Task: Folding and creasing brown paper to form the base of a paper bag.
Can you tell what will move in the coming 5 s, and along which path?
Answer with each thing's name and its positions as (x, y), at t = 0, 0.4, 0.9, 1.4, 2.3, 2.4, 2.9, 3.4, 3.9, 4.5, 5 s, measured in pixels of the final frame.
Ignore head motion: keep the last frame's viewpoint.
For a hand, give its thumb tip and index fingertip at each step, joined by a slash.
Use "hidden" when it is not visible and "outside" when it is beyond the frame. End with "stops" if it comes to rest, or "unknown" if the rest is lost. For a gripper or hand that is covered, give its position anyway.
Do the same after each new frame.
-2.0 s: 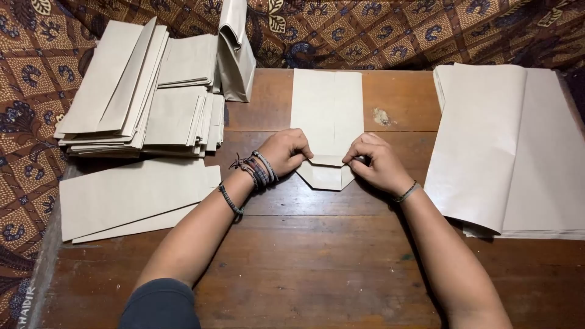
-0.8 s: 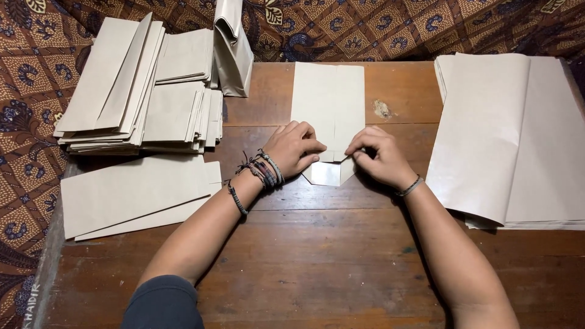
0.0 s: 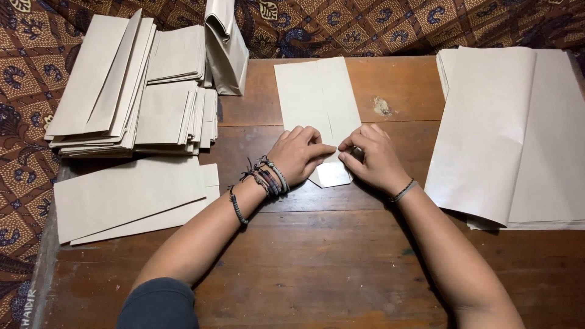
flat half-folded brown paper bag: (320, 121) (321, 123) (321, 122) (321, 123) (321, 123) (320, 124) (321, 124) (318, 124) (308, 122) stops
left hand: (322, 160)/(330, 150) (324, 161)/(332, 154) (325, 159)/(338, 152) (326, 160)/(339, 152) (327, 161)/(338, 152) (326, 160)/(338, 151) (325, 160)/(338, 152) (324, 158)/(337, 149) (313, 158)/(336, 140) (313, 160)/(340, 143) (313, 160)/(342, 142)
right hand: (343, 156)/(343, 150) (343, 159)/(344, 150) (348, 151)/(347, 147) (352, 147)/(349, 142) (369, 146)/(365, 137) (367, 148)/(365, 139) (367, 147)/(362, 140) (360, 155)/(361, 142) (348, 156)/(345, 135) (350, 167)/(347, 140) (346, 173)/(347, 141)

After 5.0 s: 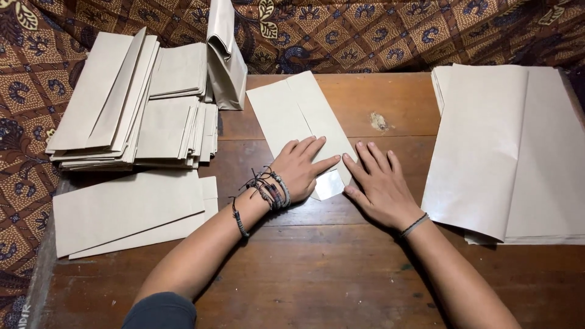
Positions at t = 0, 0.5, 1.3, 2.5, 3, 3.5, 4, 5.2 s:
flat half-folded brown paper bag: (305, 137) (306, 137) (306, 136) (307, 164) (307, 164) (308, 167) (297, 174) (294, 173)
left hand: (311, 175)/(339, 157) (312, 172)/(341, 157) (313, 174)/(345, 153) (347, 192)/(358, 158) (347, 204)/(358, 161) (353, 199)/(357, 160) (344, 186)/(336, 151) (342, 192)/(335, 151)
right hand: (343, 188)/(344, 157) (355, 180)/(345, 157) (358, 178)/(348, 155) (367, 168)/(364, 156) (359, 178)/(365, 157) (365, 171)/(367, 158) (355, 185)/(345, 175) (351, 189)/(345, 169)

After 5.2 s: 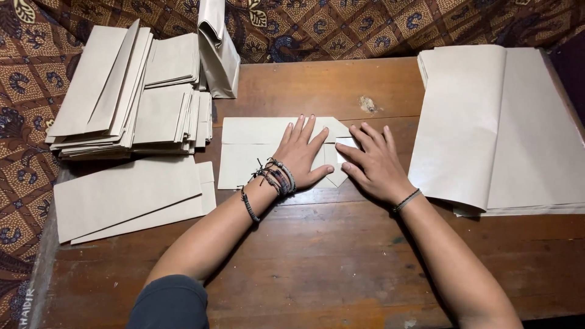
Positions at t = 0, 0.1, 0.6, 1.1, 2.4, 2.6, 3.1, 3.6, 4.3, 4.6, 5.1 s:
left hand: (333, 169)/(325, 130) (333, 169)/(326, 130) (334, 167)/(328, 130) (329, 161)/(324, 128) (324, 166)/(332, 137) (323, 167)/(331, 137) (322, 167)/(334, 136) (330, 165)/(329, 131) (328, 162)/(329, 131) (328, 163)/(338, 135) (329, 165)/(343, 138)
right hand: (342, 165)/(336, 147) (342, 164)/(336, 147) (341, 163)/(337, 148) (343, 162)/(337, 148) (344, 161)/(339, 142) (344, 161)/(339, 142) (345, 160)/(339, 142) (353, 149)/(364, 129) (351, 157)/(353, 129) (335, 170)/(344, 130) (334, 168)/(349, 123)

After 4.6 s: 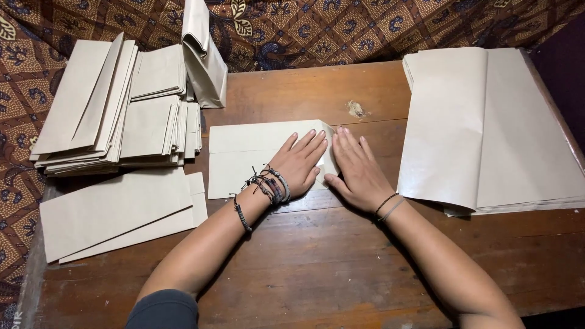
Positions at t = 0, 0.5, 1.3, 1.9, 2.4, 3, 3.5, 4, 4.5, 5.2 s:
left hand: (318, 169)/(327, 141) (319, 171)/(332, 144) (318, 169)/(327, 140) (318, 167)/(328, 141) (318, 169)/(323, 130) (316, 168)/(322, 137) stops
right hand: (325, 176)/(332, 136) (324, 174)/(337, 130) (312, 191)/(320, 142) (310, 194)/(323, 144) (311, 196)/(318, 150) (323, 184)/(323, 148) (322, 184)/(323, 150) (322, 173)/(322, 141) (320, 184)/(319, 152) (318, 154)/(318, 126)

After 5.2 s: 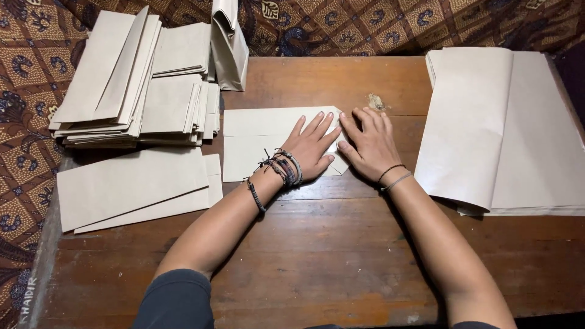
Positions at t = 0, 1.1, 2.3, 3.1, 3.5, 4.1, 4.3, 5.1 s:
left hand: (333, 158)/(340, 128) (334, 156)/(340, 126) (333, 155)/(341, 124) (334, 155)/(341, 126) (334, 156)/(341, 127) (334, 155)/(342, 124) (333, 154)/(342, 124) (316, 134)/(315, 122)
right hand: (338, 144)/(340, 116) (342, 170)/(345, 138) (349, 151)/(349, 127) (340, 138)/(345, 114) (339, 140)/(345, 115) (348, 187)/(349, 156) (351, 184)/(349, 156) (354, 176)/(356, 144)

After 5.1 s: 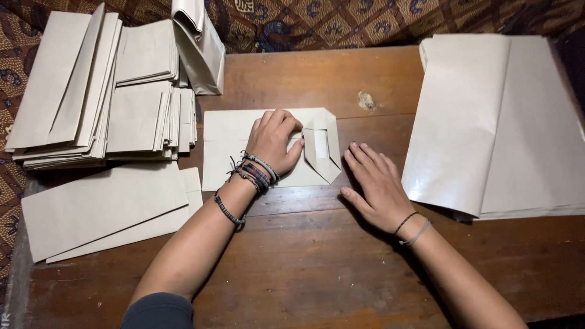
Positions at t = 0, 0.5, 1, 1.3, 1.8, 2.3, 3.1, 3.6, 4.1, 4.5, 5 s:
left hand: (301, 142)/(299, 130) (320, 155)/(319, 134) (326, 163)/(326, 132) (328, 165)/(325, 133) (329, 167)/(321, 126) (329, 167)/(319, 125) (326, 167)/(329, 136) (327, 167)/(326, 134) (328, 167)/(325, 133) (328, 167)/(325, 129) (329, 167)/(322, 127)
right hand: (342, 190)/(344, 154) (325, 182)/(327, 144) (327, 180)/(329, 144) (328, 180)/(331, 142) (329, 182)/(324, 151) (332, 179)/(333, 144) stops

